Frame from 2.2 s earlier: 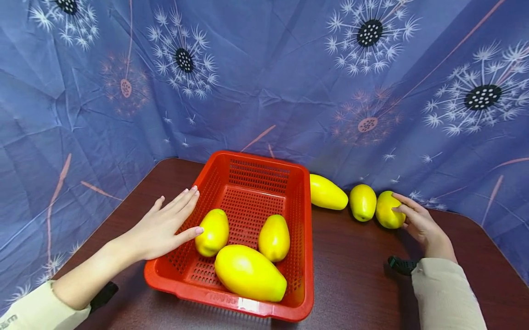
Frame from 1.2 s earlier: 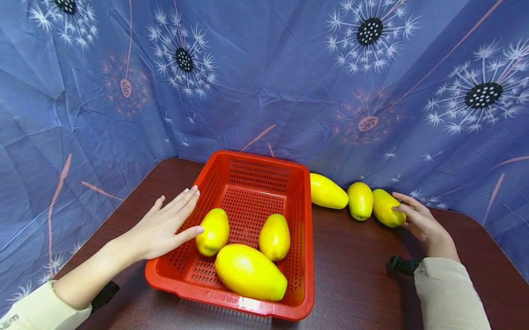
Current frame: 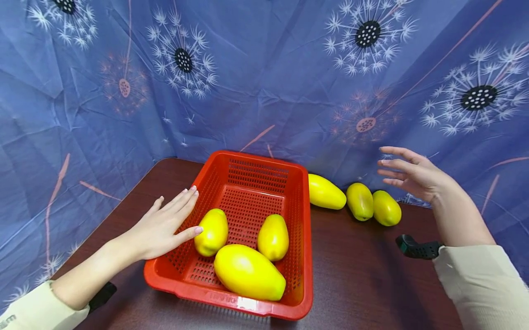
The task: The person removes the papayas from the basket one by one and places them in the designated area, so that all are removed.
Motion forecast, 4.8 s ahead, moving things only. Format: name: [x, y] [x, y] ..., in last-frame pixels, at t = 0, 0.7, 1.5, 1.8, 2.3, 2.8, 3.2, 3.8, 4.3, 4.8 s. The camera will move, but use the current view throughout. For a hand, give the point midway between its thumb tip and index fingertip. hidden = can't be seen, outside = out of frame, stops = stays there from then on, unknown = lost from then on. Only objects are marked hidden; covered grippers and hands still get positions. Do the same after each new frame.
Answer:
small yellow papaya: [273, 238] [273, 238] [273, 238] [273, 239] [262, 235] [259, 230] [254, 215] [257, 193] [285, 180] [314, 182]
right hand: [388, 155] [300, 160] [267, 204] [267, 225] [252, 223] [251, 221] [251, 202] [260, 179] [291, 165] [322, 167]

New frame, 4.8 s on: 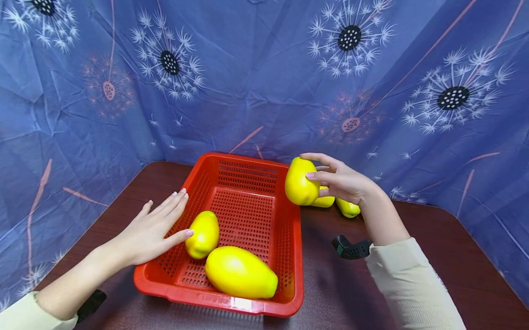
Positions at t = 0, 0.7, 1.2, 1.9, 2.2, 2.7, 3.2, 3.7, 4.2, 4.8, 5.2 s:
small yellow papaya: [302, 182] [332, 204] [334, 220] [328, 234] [327, 236] [327, 234] [332, 234] stops
right hand: [309, 166] [339, 189] [340, 206] [334, 221] [332, 224] [331, 221] [335, 222] [336, 224] [344, 213] [317, 185] [278, 181]

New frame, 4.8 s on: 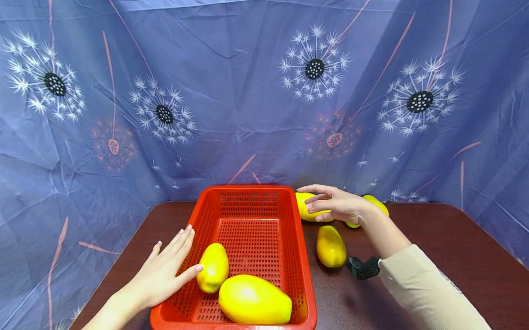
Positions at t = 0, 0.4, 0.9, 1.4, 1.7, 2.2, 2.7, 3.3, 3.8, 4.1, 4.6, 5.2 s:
small yellow papaya: [212, 268] [212, 268] [212, 268] [212, 268] [212, 268] [212, 268] [212, 263] [213, 259] [214, 256] [213, 250] [220, 232] [243, 209]
right hand: [308, 199] [271, 200] [245, 207] [231, 219] [225, 226] [221, 236] [217, 245] [211, 249] [209, 248] [210, 240] [218, 221] [242, 198]

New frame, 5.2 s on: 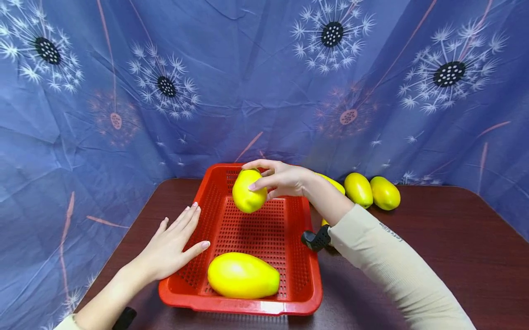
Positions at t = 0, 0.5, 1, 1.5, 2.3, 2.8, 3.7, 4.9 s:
small yellow papaya: [250, 191] [273, 188] [292, 190] [316, 191] [360, 201] [372, 215] [368, 233] [366, 230]
right hand: [249, 179] [275, 175] [296, 177] [320, 178] [365, 190] [378, 203] [373, 224] [371, 221]

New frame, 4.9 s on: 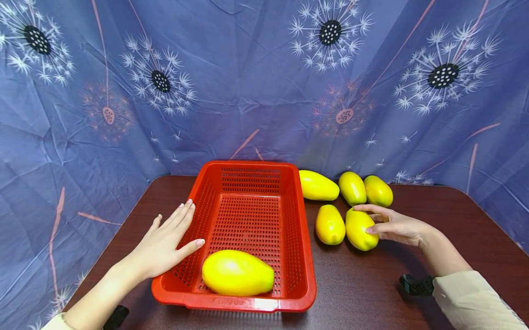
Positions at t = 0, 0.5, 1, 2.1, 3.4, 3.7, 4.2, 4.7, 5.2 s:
right hand: [365, 220] [365, 219] [366, 219] [374, 196] [282, 187] [269, 193] [259, 199] [250, 200] [233, 220]

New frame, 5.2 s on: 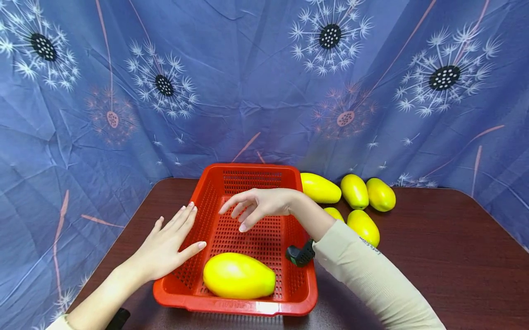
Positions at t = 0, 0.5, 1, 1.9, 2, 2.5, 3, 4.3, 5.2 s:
large yellow papaya: [238, 276] [238, 276] [237, 274] [237, 275] [236, 275] [236, 269] [237, 260] [237, 232] [244, 203]
right hand: [234, 222] [228, 258] [231, 266] [231, 267] [231, 267] [231, 261] [232, 252] [235, 220] [246, 189]

